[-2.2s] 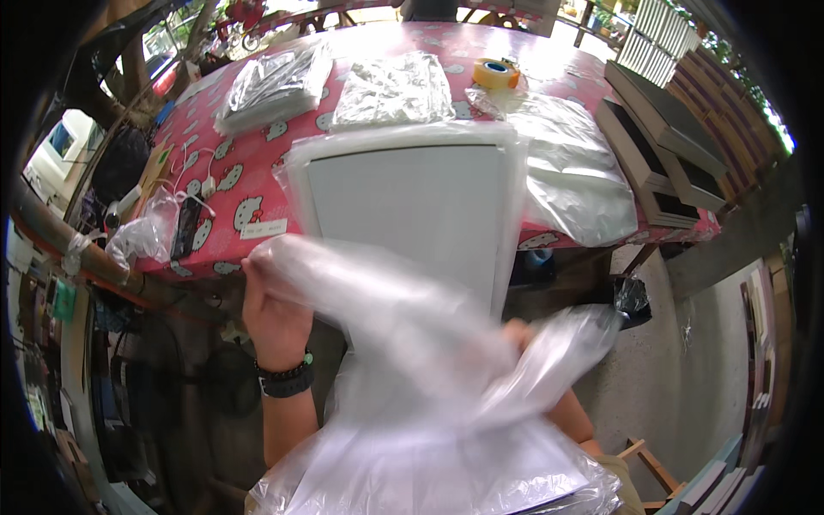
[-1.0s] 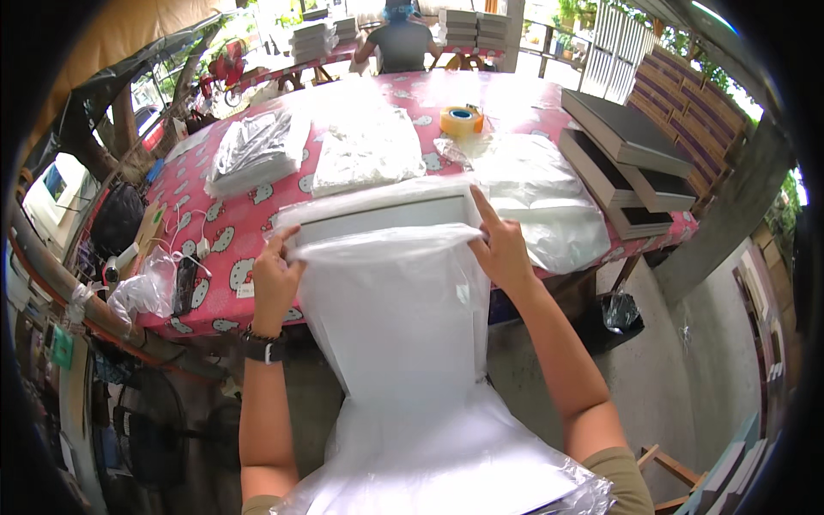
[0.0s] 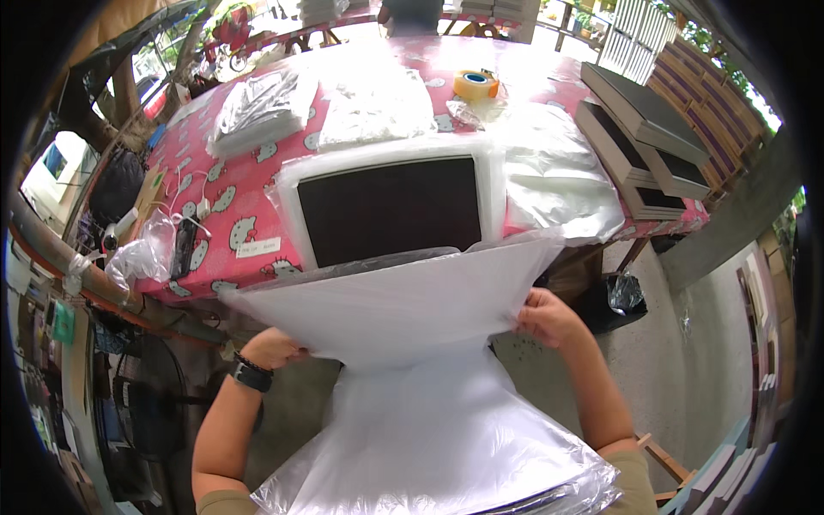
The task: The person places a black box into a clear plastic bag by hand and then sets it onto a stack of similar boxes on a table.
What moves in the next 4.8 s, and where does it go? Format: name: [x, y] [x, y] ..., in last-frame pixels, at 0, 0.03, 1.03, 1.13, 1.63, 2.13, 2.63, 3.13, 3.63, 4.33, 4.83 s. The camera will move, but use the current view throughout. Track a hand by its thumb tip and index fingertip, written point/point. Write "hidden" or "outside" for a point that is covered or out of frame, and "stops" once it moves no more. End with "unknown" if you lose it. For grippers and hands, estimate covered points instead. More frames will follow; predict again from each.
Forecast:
clear plastic bag: [406, 306] [407, 310] [429, 455] [430, 450] [431, 432] [432, 444] stops
clear plastic bag: hidden hidden hidden hidden [560, 181] [542, 186] [584, 170] [426, 284] [402, 332] [402, 329] [386, 299]
white and black album page: [406, 309] [407, 312] [430, 450] [431, 445] [432, 426] [431, 438] stops
left hand: [310, 340]/[318, 325] [318, 345]/[325, 333] [374, 402]/[389, 389] [368, 384]/[375, 376] [354, 366]/[354, 367] [345, 363]/[345, 358] [322, 318]/[323, 303] [437, 289]/[408, 225] [390, 290]/[391, 270] [383, 283]/[389, 272] [348, 271]/[371, 280]
right hand: [515, 309]/[502, 300] [513, 321]/[502, 312] [460, 388]/[448, 382] [467, 372]/[461, 365] [547, 231]/[539, 223] [584, 179]/[581, 177] [627, 132]/[622, 137] [428, 270]/[421, 249] [414, 276]/[424, 278] [412, 280]/[419, 291] [446, 278]/[432, 280]

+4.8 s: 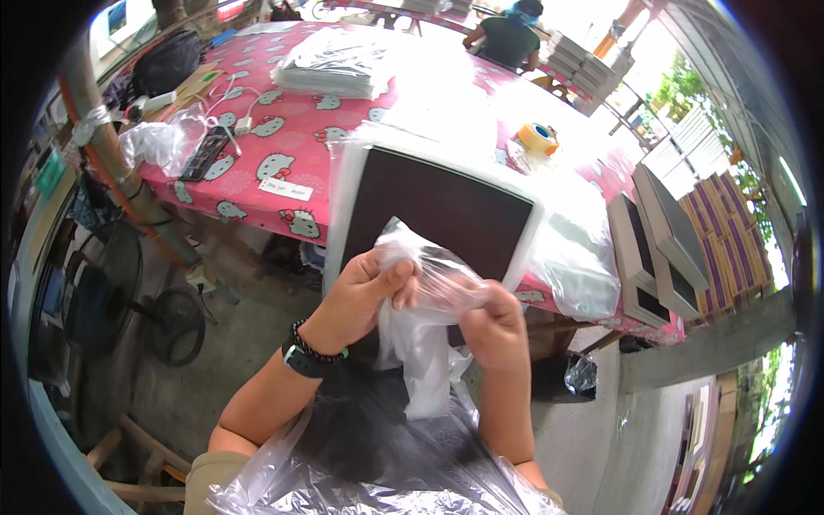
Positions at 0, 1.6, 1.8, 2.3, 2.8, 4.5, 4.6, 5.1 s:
clear plastic bag: [425, 296] [434, 356] [442, 296] [462, 248] [440, 319] [437, 454] stops
clear plastic bag: hidden [259, 221] [301, 171] [325, 247] [287, 342] [411, 299] [410, 287] [408, 306]
black and white album page: [431, 238] [431, 238] [431, 238] [435, 275] [423, 330] [437, 454] stops
left hand: [400, 254]/[415, 272] [301, 251]/[295, 227] [321, 189]/[336, 171] [363, 186]/[370, 156] [302, 290]/[307, 290] [420, 272]/[430, 266] [412, 280]/[416, 272] [413, 280]/[425, 282]
right hand: [490, 299]/[475, 296] [561, 392]/[540, 362] [547, 292]/[547, 254] [548, 257]/[552, 235] [512, 340]/[507, 329] [444, 286]/[440, 285] [437, 293]/[434, 297] [443, 289]/[439, 298]

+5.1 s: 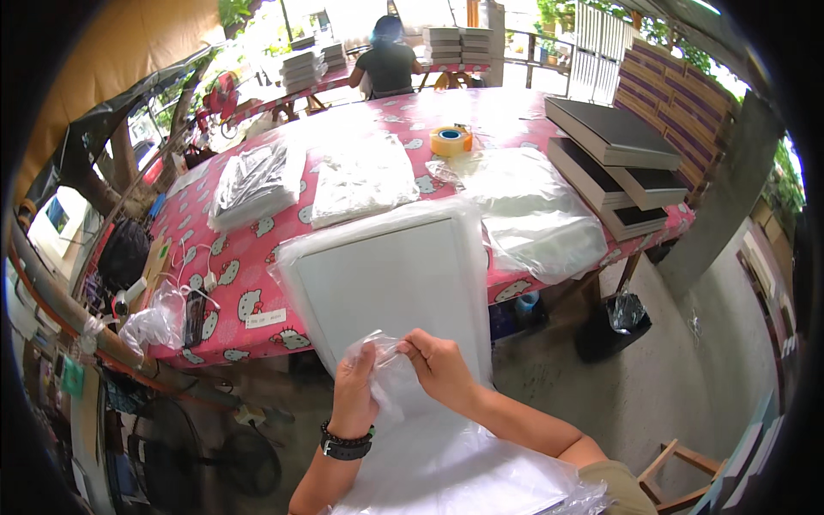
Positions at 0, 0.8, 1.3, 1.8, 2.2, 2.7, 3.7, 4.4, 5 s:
clear plastic bag: [384, 371] [441, 387] [450, 405] [396, 319] [391, 299] [403, 367] [420, 484] [447, 455] [447, 455]
clear plastic bag: hidden hidden hidden hidden hidden hidden [535, 231] [513, 224] [516, 205]
white and black album page: [389, 306] [389, 306] [389, 306] [389, 306] [398, 336] [406, 374] [418, 479] [447, 455] [447, 455]
left hand: [373, 349]/[387, 344] [396, 395]/[399, 375] [277, 426]/[321, 417] [294, 330]/[274, 286] [289, 318]/[286, 290] [306, 369]/[312, 368] [351, 417]/[343, 407] stops
right hand: [404, 342]/[408, 349] [404, 341]/[413, 338] [540, 297]/[499, 303] [480, 269]/[470, 249] [481, 273]/[476, 252] [500, 340]/[488, 331] [515, 256]/[519, 250] [509, 191]/[513, 190] [500, 213]/[507, 201]

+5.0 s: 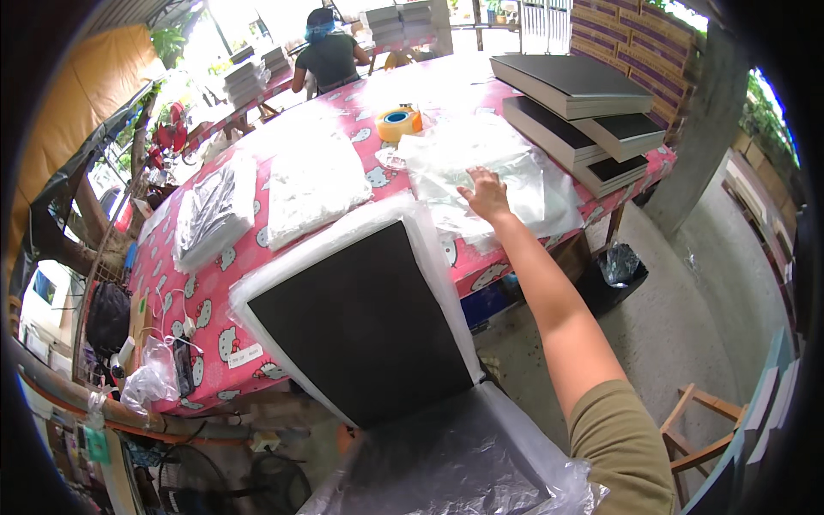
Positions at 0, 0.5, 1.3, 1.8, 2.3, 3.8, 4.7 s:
clear plastic bag: [476, 180] [468, 182] [446, 171] [490, 188] [496, 183] [374, 403] [376, 411]
left hand: [356, 428]/[349, 421] [357, 428]/[350, 423] [259, 395]/[249, 386] [333, 403]/[327, 395] [334, 401]/[328, 392] [361, 380]/[360, 355] [346, 377]/[362, 377]
right hand: [460, 193]/[466, 177] [467, 184]/[466, 190] [438, 202]/[436, 203] [475, 234]/[473, 208] [483, 125]/[494, 113] [373, 356]/[380, 355] [372, 373]/[380, 369]

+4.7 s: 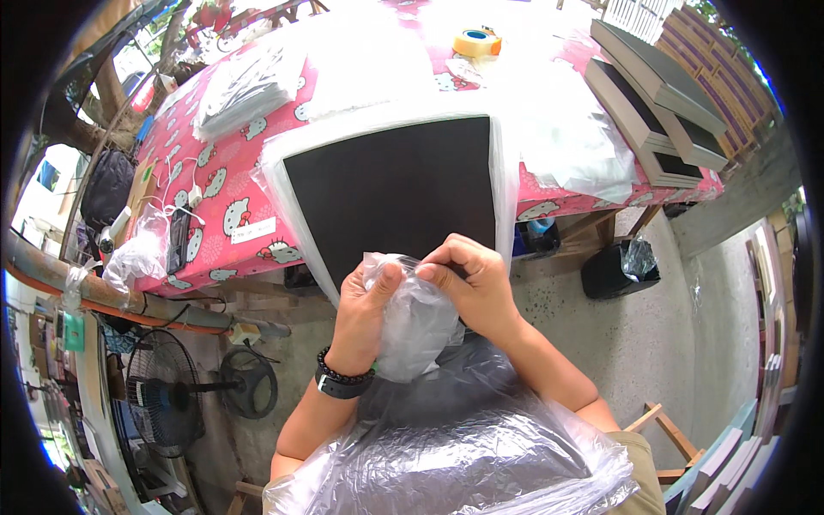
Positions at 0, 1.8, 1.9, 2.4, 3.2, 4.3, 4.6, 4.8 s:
clear plastic bag: [412, 315] [407, 347] [370, 345] [390, 169] [414, 306] [440, 426] stops
clear plastic bag: hidden hidden hidden [297, 286] [299, 378] [329, 296] [380, 273] [401, 260]
black and white album page: [397, 212] [397, 212] [397, 212] [408, 226] [415, 308] [440, 426] stops
left hand: [390, 266]/[405, 271] [236, 350]/[277, 310] [232, 322]/[268, 271] [286, 190]/[277, 155] [314, 341]/[321, 329] [293, 239]/[327, 189] [373, 250]/[357, 189] [387, 262]/[365, 216]
right hand: [421, 268]/[429, 266] [552, 379]/[498, 367] [551, 375]/[504, 367] [489, 153]/[484, 116] [532, 294]/[520, 288] [418, 312]/[414, 291] [395, 287]/[393, 278] [422, 259]/[423, 261]

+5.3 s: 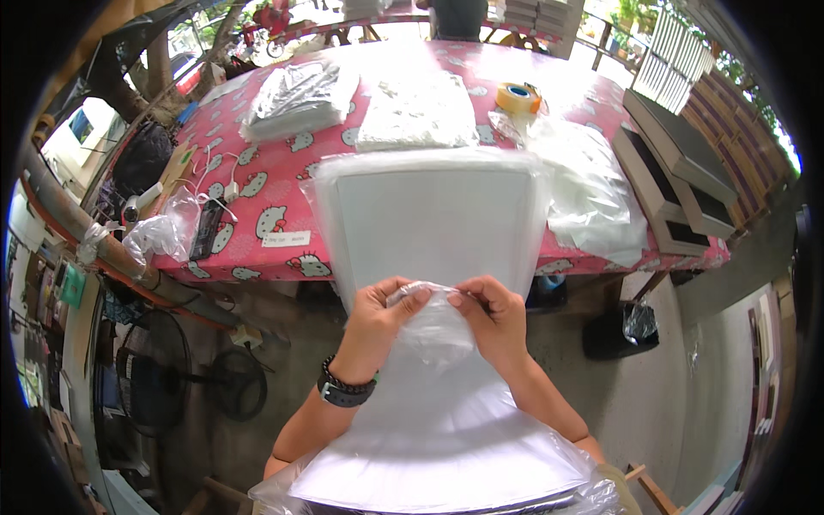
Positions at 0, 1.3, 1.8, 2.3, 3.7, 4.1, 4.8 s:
clear plastic bag: [431, 322] [429, 338] [424, 332] [446, 336] [433, 246] [449, 348] [435, 450]
white and black album page: [435, 251] [435, 251] [435, 251] [435, 251] [440, 282] [448, 373] [437, 444]
left hand: [426, 290]/[427, 295] [417, 317]/[427, 322] [402, 311]/[420, 308] [389, 310]/[379, 282] [324, 220]/[328, 191] [314, 316]/[327, 327] [359, 352]/[351, 344]
right hand: [454, 294]/[457, 297] [445, 313]/[448, 316] [464, 293]/[460, 303] [478, 299]/[467, 304] [544, 242]/[549, 212] [572, 300]/[564, 291] [502, 347]/[503, 343]

